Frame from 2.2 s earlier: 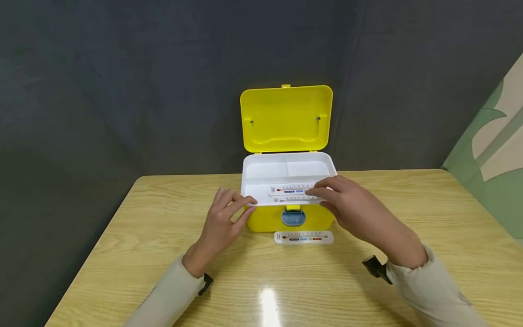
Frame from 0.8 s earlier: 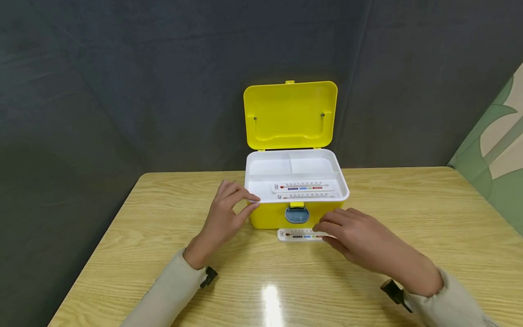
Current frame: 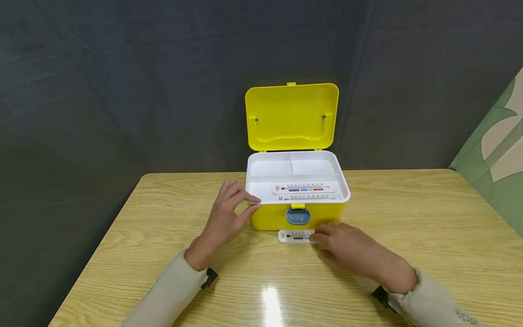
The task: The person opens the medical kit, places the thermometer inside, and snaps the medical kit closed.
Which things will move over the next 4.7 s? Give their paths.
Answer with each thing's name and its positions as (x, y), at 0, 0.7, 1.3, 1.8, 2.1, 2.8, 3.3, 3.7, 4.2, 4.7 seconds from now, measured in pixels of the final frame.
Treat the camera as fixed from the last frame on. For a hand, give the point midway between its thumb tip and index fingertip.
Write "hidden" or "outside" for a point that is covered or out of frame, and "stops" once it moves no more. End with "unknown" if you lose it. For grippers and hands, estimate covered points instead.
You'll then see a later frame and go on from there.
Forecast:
white flat thermometer: (306, 236) (306, 242) (306, 245) (306, 246) (304, 248) (301, 245) (295, 248) (297, 251) (304, 237) (309, 219)
right hand: (322, 248) (319, 245) (316, 245) (315, 247) (314, 248) (310, 243) (307, 245) (309, 248) (317, 234) (325, 217)

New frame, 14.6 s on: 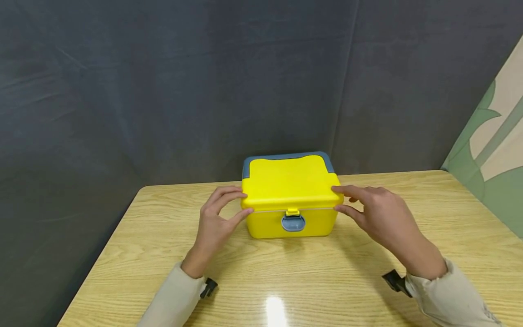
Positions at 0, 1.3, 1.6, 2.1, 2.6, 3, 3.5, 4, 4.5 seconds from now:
left hand: (256, 204) (275, 204) stops
right hand: (342, 203) (313, 207) (313, 206) (317, 216) (302, 220) (301, 219) stops

